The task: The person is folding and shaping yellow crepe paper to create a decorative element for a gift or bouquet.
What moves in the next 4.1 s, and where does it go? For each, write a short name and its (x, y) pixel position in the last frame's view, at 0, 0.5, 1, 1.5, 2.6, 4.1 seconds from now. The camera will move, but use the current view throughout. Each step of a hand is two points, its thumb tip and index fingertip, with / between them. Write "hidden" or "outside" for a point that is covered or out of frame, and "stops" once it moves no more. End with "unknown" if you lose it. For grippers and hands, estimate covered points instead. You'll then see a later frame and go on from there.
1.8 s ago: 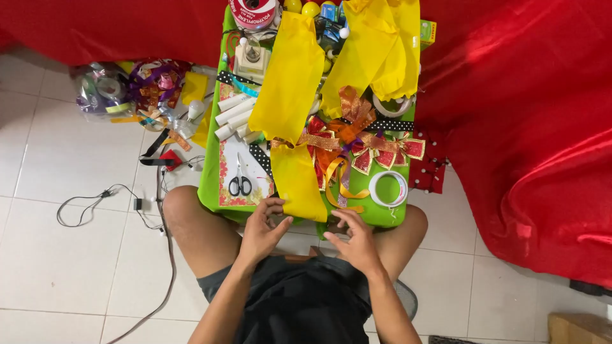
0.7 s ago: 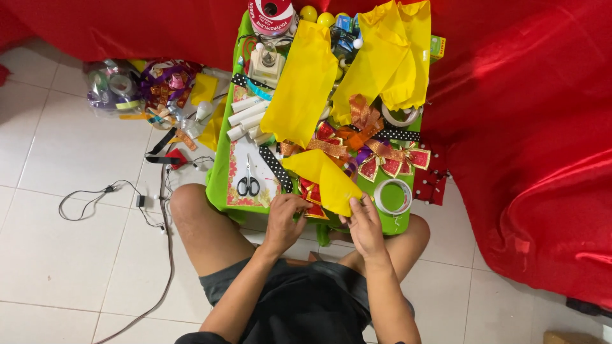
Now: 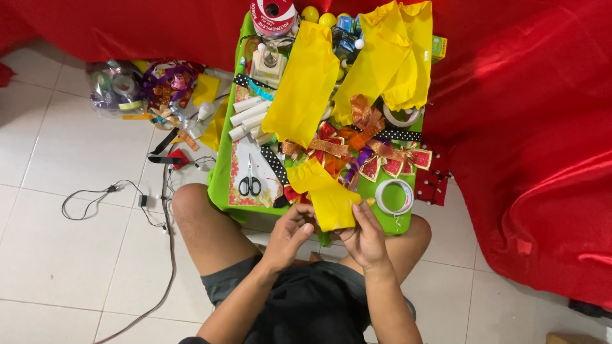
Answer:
yellow crepe paper strip: (326, 196) (322, 195) (319, 195) (313, 197) (301, 191) (281, 183)
left hand: (312, 226)/(320, 212) (313, 217)/(313, 221) (318, 225)/(315, 222) (321, 231)/(318, 227) (297, 216)/(295, 213) (273, 204)/(269, 201)
right hand: (358, 206)/(349, 199) (349, 207)/(346, 204) (329, 234)/(332, 230) (332, 235)/(334, 231) (405, 230)/(400, 227) (417, 222)/(405, 225)

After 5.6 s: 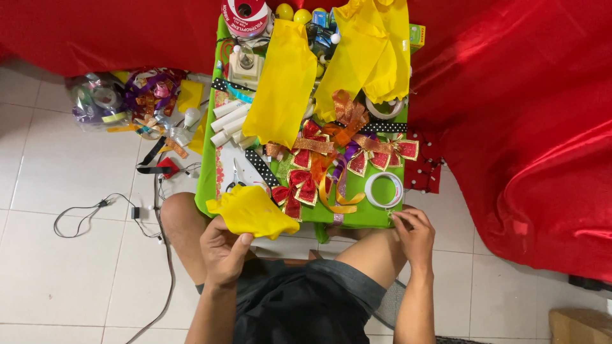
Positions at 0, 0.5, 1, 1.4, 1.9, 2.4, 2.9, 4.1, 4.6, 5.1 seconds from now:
yellow crepe paper strip: (251, 212) (272, 212) (316, 228) (307, 238) (307, 231) (302, 228) (304, 228) (304, 231) (302, 229) (309, 229)
left hand: (247, 238)/(240, 228) (269, 236)/(263, 228) (292, 256)/(293, 247) (308, 258)/(310, 242) (308, 244)/(308, 238) (308, 244)/(309, 241) (311, 246)/(310, 235) (302, 244)/(304, 235) (308, 248)/(309, 240) (313, 251)/(314, 244)
right hand: (393, 218)/(395, 214) (398, 216)/(399, 219) (347, 252)/(324, 225) (333, 238)/(323, 225) (331, 235)/(340, 215) (315, 245)/(316, 234) (323, 240)/(320, 233) (330, 245)/(331, 241) (318, 243)/(319, 237) (325, 245)/(327, 244)

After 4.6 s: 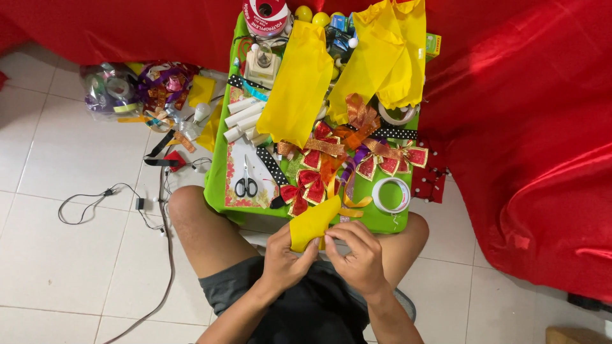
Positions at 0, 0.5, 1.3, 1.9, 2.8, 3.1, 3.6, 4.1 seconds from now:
yellow crepe paper strip: (312, 225) (318, 225) (291, 220) (289, 216) (291, 215) (290, 214) (290, 215) (338, 236)
left hand: (316, 244)/(318, 235) (321, 246)/(323, 239) (290, 234)/(290, 225) (288, 229)/(288, 220) (288, 227)/(288, 219) (288, 226)/(288, 218) (288, 229)/(290, 220) (318, 285)/(323, 277)
right hand: (326, 239)/(328, 233) (333, 241)/(335, 240) (381, 221)/(373, 219) (397, 235)/(400, 233) (410, 228)/(408, 219) (407, 228)/(410, 214) (407, 224)/(412, 214) (368, 213)/(328, 200)

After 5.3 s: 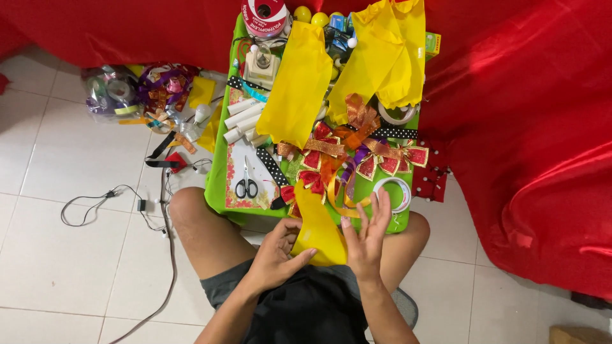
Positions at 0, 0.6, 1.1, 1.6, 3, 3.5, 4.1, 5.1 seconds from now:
yellow crepe paper strip: (318, 232) (308, 229) (311, 224) (309, 220) (317, 240) (307, 234) stops
left hand: (312, 255)/(308, 228) (307, 248)/(306, 243) (312, 249)/(313, 240) (317, 248)/(317, 242) (314, 259)/(309, 253) (292, 250)/(290, 245) (295, 247)/(293, 242) (295, 246)/(293, 242)
right hand: (345, 223)/(381, 192) (323, 243)/(322, 237) (323, 242)/(321, 237) (329, 237)/(325, 235) (330, 247)/(334, 244) (416, 230)/(410, 225) (413, 234)/(419, 231) (420, 227)/(427, 209)

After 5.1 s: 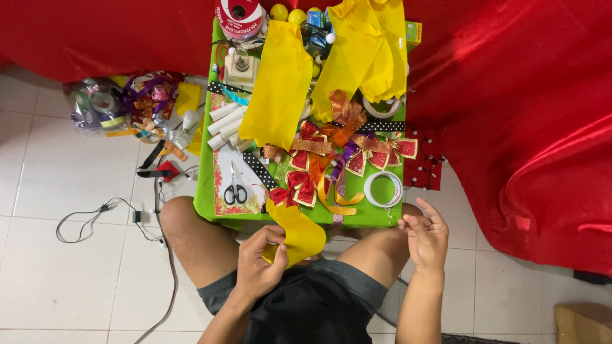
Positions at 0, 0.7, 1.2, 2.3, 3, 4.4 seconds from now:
yellow crepe paper strip: (299, 234) (305, 234) (305, 233) (323, 243) (314, 232) (303, 242)
left hand: (285, 250)/(282, 247) (289, 249)/(287, 245) (289, 249)/(287, 246) (293, 258)/(292, 260) (277, 237)/(279, 232) (308, 243)/(298, 239)
right hand: (413, 220)/(419, 201) (412, 213)/(414, 201) (401, 215)/(412, 203) (352, 231)/(341, 215) (359, 215)/(347, 216) (320, 242)/(320, 236)

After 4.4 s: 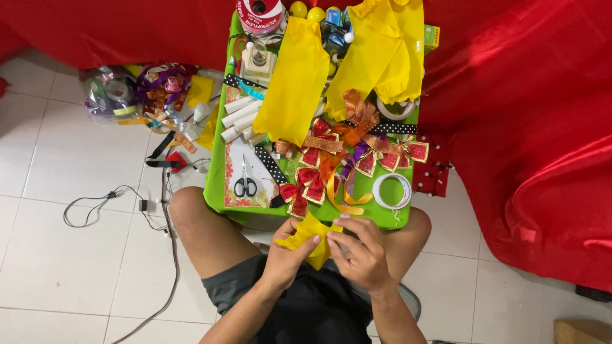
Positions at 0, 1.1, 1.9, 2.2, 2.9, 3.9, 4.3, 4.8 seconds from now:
yellow crepe paper strip: (312, 239) (313, 244) (299, 237) (293, 233) (294, 232) (294, 236) (281, 229) (282, 218)
left hand: (316, 240)/(306, 236) (324, 249)/(308, 251) (299, 236)/(287, 236) (290, 230)/(280, 231) (289, 228)/(280, 227) (292, 230)/(289, 216) (250, 208)/(246, 199) (231, 203)/(232, 197)
right hand: (329, 239)/(330, 233) (326, 241)/(334, 242) (364, 227)/(357, 220) (392, 223)/(398, 221) (421, 216)/(412, 231) (338, 257)/(344, 214) (323, 248)/(327, 242) (341, 225)/(342, 212)

